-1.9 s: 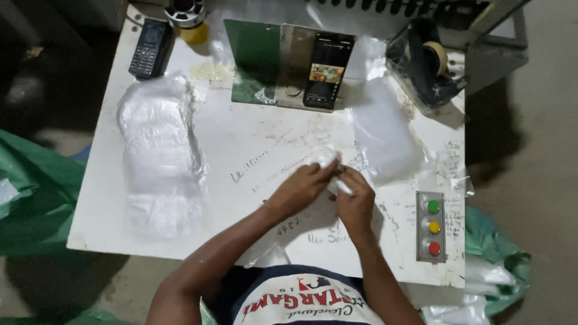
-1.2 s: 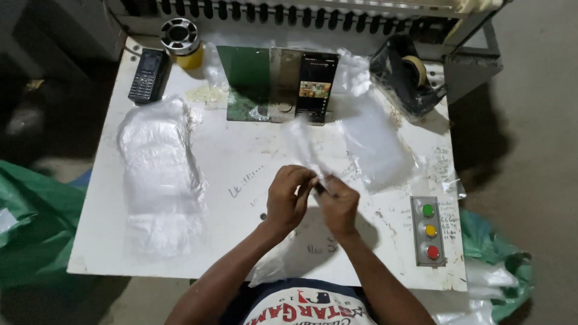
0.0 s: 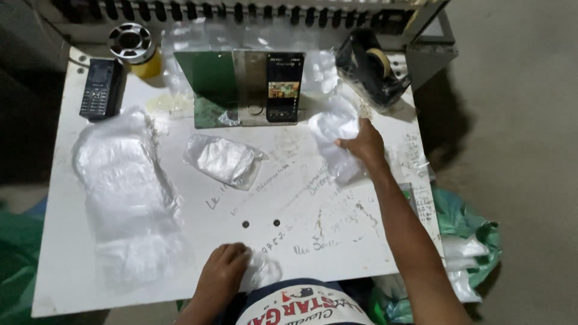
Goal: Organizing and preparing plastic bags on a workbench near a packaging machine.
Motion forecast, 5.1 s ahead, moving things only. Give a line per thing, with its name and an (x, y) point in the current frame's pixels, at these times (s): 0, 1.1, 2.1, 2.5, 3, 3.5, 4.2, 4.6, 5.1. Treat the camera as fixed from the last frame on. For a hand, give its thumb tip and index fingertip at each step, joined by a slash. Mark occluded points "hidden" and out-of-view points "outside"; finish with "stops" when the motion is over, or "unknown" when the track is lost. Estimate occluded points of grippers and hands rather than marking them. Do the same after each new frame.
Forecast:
bundle of clear plastic bags: (338, 137) (296, 199) (338, 158) (315, 186) (308, 179) (299, 209) (369, 190) (335, 205) (338, 214)
single clear plastic bag: hidden hidden hidden hidden hidden hidden (299, 215) (328, 191) (318, 196)
left hand: (244, 262)/(247, 255) (290, 199)/(285, 189) (320, 178)/(318, 160) (307, 204)/(296, 196) (296, 181)/(268, 173) (241, 221)/(228, 202) (277, 199)/(280, 193) (297, 189)/(298, 191) (301, 198)/(301, 192)
right hand: (336, 142)/(362, 124) (317, 210)/(314, 186) (333, 171)/(346, 155) (333, 209)/(342, 193) (308, 194)/(310, 180) (304, 213)/(305, 202) (373, 208)/(377, 198) (346, 222)/(338, 209) (343, 215)/(350, 200)

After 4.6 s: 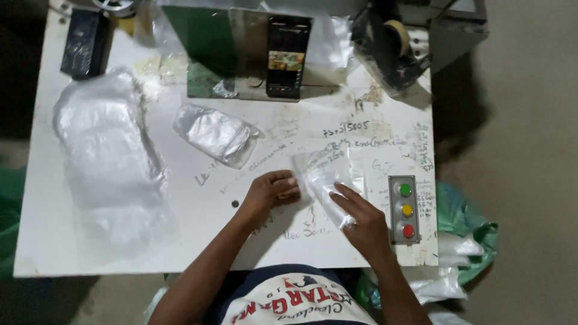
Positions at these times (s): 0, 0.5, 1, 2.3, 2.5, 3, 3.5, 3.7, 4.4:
folded plastic bag packet: (216, 135) (216, 135) (216, 135) (225, 139) (225, 105) (232, 99) hidden hidden hidden
bundle of clear plastic bags: (331, 194) (332, 203) (323, 174) (225, 125) (223, 96) (234, 92) stops
bundle of clear plastic bags: hidden hidden hidden (156, 33) (156, 33) (156, 33) (203, 8) (136, 11) (274, 222)
bundle of clear plastic bags: hidden hidden hidden (322, 41) (322, 41) (322, 41) (301, 9) (340, 56) (345, 136)
single clear plastic bag: (325, 178) (313, 183) (323, 174) (224, 125) (222, 96) (231, 88) hidden hidden hidden
left hand: (292, 173)/(294, 175) (296, 182)/(296, 177) (300, 184)/(314, 165) (200, 141)/(208, 124) (203, 107)/(205, 97) (154, 31)/(162, 53) (191, 35)/(177, 34) (149, 24)/(130, 21) (263, 191)/(262, 199)
right hand: (341, 212)/(333, 198) (338, 205)/(347, 189) (326, 196)/(323, 179) (267, 142)/(267, 129) (299, 168)/(297, 152) (348, 63)/(350, 67) (313, 42)/(322, 36) (342, 68)/(350, 54) (275, 210)/(274, 194)

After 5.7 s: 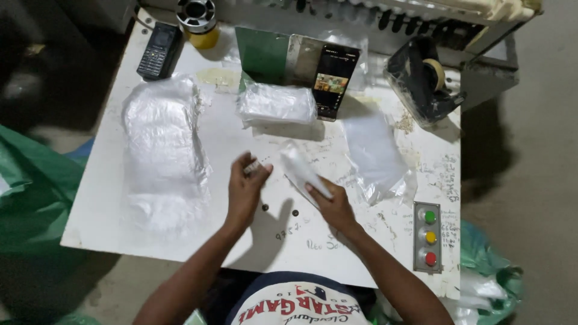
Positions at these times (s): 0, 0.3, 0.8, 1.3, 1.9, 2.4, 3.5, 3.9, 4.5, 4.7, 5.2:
bundle of clear plastic bags: (304, 173) (311, 195) (311, 202) (402, 200) (359, 206) (334, 204) (287, 181) (283, 185) (286, 175) (329, 194) (303, 239)
single clear plastic bag: hidden hidden (168, 188) (308, 205) (315, 204) (327, 200) (286, 180) (280, 184) (285, 174) (328, 193) (302, 237)
left hand: (277, 166)/(257, 157) (297, 194)/(294, 188) (160, 218)/(150, 217) (295, 187)/(293, 196) (288, 197)/(288, 197) (298, 200)/(301, 194) (309, 214)/(308, 203) (284, 199)/(284, 174) (310, 195)/(311, 192) (312, 193)/(316, 192) (302, 219)/(302, 209)
right hand: (306, 193)/(304, 184) (301, 216)/(315, 189) (311, 214)/(319, 187) (394, 210)/(404, 199) (355, 224)/(358, 194) (335, 219)/(333, 201) (302, 205)/(299, 196) (292, 182)/(293, 154) (347, 176)/(352, 152) (328, 220)/(331, 189) (315, 215)/(312, 213)

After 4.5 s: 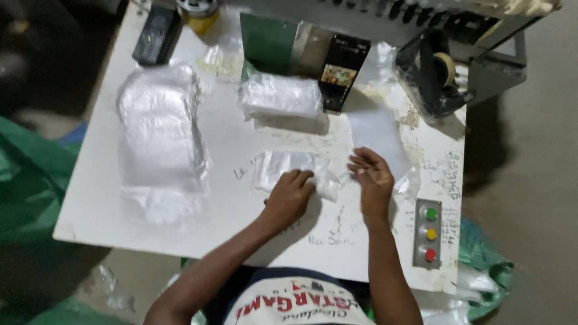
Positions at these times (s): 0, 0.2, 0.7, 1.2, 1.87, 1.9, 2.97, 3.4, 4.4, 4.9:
bundle of clear plastic bags: (291, 173) (336, 195) (308, 240) (308, 241) (290, 190) (289, 190) (306, 200) (268, 155) stops
bundle of clear plastic bags: (381, 144) (381, 144) (381, 144) (381, 144) (381, 144) (381, 144) (381, 144) (376, 153) (348, 191) (339, 189)
single clear plastic bag: (291, 173) (337, 195) (309, 239) (312, 240) (304, 189) (303, 189) (310, 199) (273, 155) hidden hidden
left hand: (314, 194)/(315, 191) (319, 194)/(322, 193) (307, 218)/(307, 209) (310, 225)/(304, 220) (291, 201)/(287, 195) (290, 201)/(286, 194) (301, 179)/(304, 179) (257, 159)/(243, 139) (346, 206)/(343, 208) (331, 177)/(324, 169)
right hand: (353, 176)/(359, 151) (333, 221)/(337, 189) (320, 215)/(317, 212) (321, 227)/(325, 230) (464, 79)/(456, 96) (465, 80)/(458, 91) (318, 186)/(324, 194) (376, 150)/(405, 136) (364, 216)/(359, 210) (333, 225)/(336, 187)

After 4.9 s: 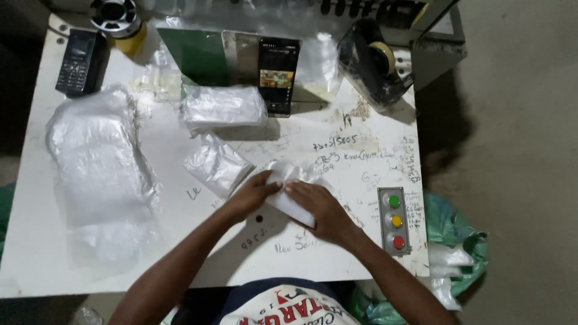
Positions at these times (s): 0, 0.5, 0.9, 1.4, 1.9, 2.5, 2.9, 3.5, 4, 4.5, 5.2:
bundle of clear plastic bags: (294, 191) (295, 200) (297, 202) (338, 195) (318, 214) (317, 207) (331, 200) (309, 166) (277, 195) (267, 189) (270, 237)
single clear plastic bag: hidden hidden (120, 210) (246, 198) (311, 201) (313, 226) (322, 205) (306, 166) (276, 195) (267, 188) (271, 237)
left hand: (282, 181)/(278, 173) (279, 200)/(276, 198) (132, 233)/(119, 235) (236, 210)/(244, 197) (276, 180)/(281, 185) (301, 201)/(294, 197) (310, 193)/(326, 181) (325, 211)/(327, 209) (285, 224)/(284, 195) (278, 208)/(278, 188) (262, 218)/(257, 203)
right hand: (290, 229)/(290, 190) (293, 217)/(305, 196) (291, 210)/(303, 189) (339, 216)/(347, 195) (324, 226)/(312, 207) (336, 214)/(324, 199) (341, 212)/(337, 189) (314, 201)/(318, 192) (302, 183)/(301, 186) (290, 167)/(282, 146) (285, 222)/(288, 205)

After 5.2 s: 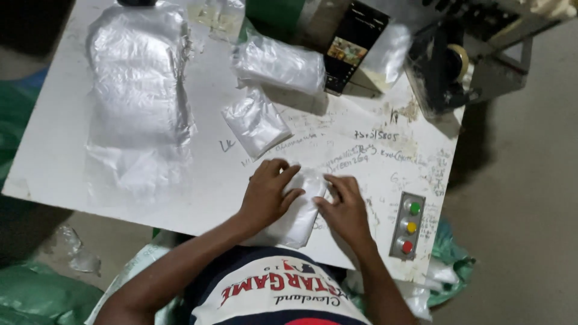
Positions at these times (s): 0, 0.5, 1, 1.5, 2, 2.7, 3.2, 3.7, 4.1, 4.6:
bundle of clear plastic bags: (296, 208) (292, 223) (299, 161) (309, 162) (324, 171) (285, 124) stops
single clear plastic bag: (296, 208) (292, 222) (298, 161) (308, 162) (323, 171) (284, 124) (285, 120) hidden hidden hidden
bundle of clear plastic bags: hidden hidden hidden hidden hidden (397, 36) (397, 36) (397, 36) (363, 3) (413, 47)
left hand: (297, 188)/(296, 172) (299, 206)/(291, 203) (300, 173)/(297, 171) (316, 180)/(317, 174) (326, 180)/(325, 178) (225, 135)/(219, 122) (201, 37)/(199, 51) outside/(212, 0) outside outside
right hand: (316, 197)/(323, 182) (309, 208)/(312, 206) (496, 83)/(481, 86) (466, 112)/(459, 120) (329, 173)/(335, 189) (299, 151)/(306, 127) (345, 150)/(345, 143) (417, 40)/(412, 59) (362, 19)/(372, 29) (402, 81)/(413, 65)

